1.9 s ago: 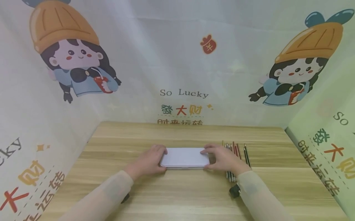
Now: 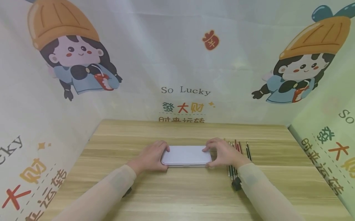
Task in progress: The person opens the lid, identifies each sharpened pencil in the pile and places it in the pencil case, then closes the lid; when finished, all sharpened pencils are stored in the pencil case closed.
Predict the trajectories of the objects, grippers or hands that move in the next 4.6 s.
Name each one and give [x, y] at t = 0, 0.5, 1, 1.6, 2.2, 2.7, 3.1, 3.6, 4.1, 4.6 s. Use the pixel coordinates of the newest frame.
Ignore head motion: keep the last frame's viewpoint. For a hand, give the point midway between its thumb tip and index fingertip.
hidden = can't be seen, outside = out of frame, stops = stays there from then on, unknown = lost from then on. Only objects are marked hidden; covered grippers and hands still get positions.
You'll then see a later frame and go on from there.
white pencil case with hinged lid: [186, 155] [186, 154] [186, 151] [185, 147] [186, 143] stops
right hand: [199, 154] [198, 152] [199, 148] [199, 138] [201, 131] [199, 133] [199, 133] [199, 133] [201, 133] [220, 136]

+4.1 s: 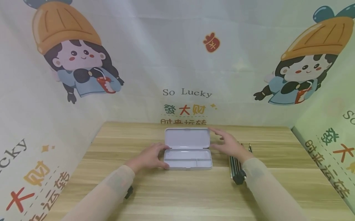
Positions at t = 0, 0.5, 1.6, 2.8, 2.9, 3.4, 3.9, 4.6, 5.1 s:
black sharpened pencil: [251, 149] [251, 149] [255, 163] [257, 158] [257, 158] [246, 156] [230, 157] [212, 154] [199, 153]
right hand: [203, 134] [222, 138] [244, 154] [245, 153] [244, 152] [235, 152] [221, 154] [205, 152] [193, 150]

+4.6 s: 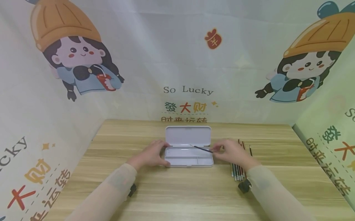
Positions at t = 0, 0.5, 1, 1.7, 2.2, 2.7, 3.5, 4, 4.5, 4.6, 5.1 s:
black sharpened pencil: [212, 152] [200, 151] [190, 152] stops
dark sharpened pencil with eraser: [251, 152] [251, 152] [251, 152] [251, 152] [251, 152] [251, 152] [251, 152] [255, 168] [256, 165] stops
right hand: [206, 150] [194, 148] [184, 149] [184, 149] [193, 150] [209, 148] [228, 151] [237, 153] [242, 156] stops

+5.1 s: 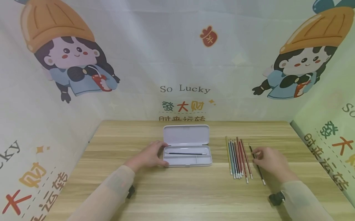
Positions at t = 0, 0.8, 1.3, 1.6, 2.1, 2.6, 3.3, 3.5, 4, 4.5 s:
dark sharpened pencil with eraser: [257, 164] [257, 161] [246, 156] [234, 153] [218, 152] [203, 151] [189, 150] [187, 151] [186, 155] [186, 155]
right hand: [244, 154] [242, 152] [231, 148] [221, 149] [207, 149] [193, 148] [181, 148] [180, 148] [180, 148] [186, 148]

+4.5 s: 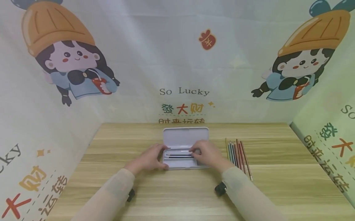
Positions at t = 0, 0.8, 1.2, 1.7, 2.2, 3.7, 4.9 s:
red sharpened pencil: [239, 163] [239, 163] [239, 163] [239, 163] [239, 161] [241, 158] [214, 155]
right hand: [186, 150] [213, 151] [224, 152] [228, 153] [228, 151] [228, 149] [206, 152]

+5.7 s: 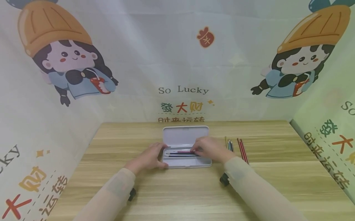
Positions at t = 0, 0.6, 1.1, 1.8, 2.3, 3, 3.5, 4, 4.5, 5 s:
red sharpened pencil: [195, 152] [187, 153] stops
dark green sharpened pencil: [232, 147] [232, 147] [232, 147] [232, 147] [232, 147] [237, 160] [238, 160] [240, 159] [232, 154] [223, 154]
right hand: [188, 149] [182, 149] [187, 148] [207, 147] [220, 146] [226, 148] [226, 148] [226, 148] [220, 146] [209, 147]

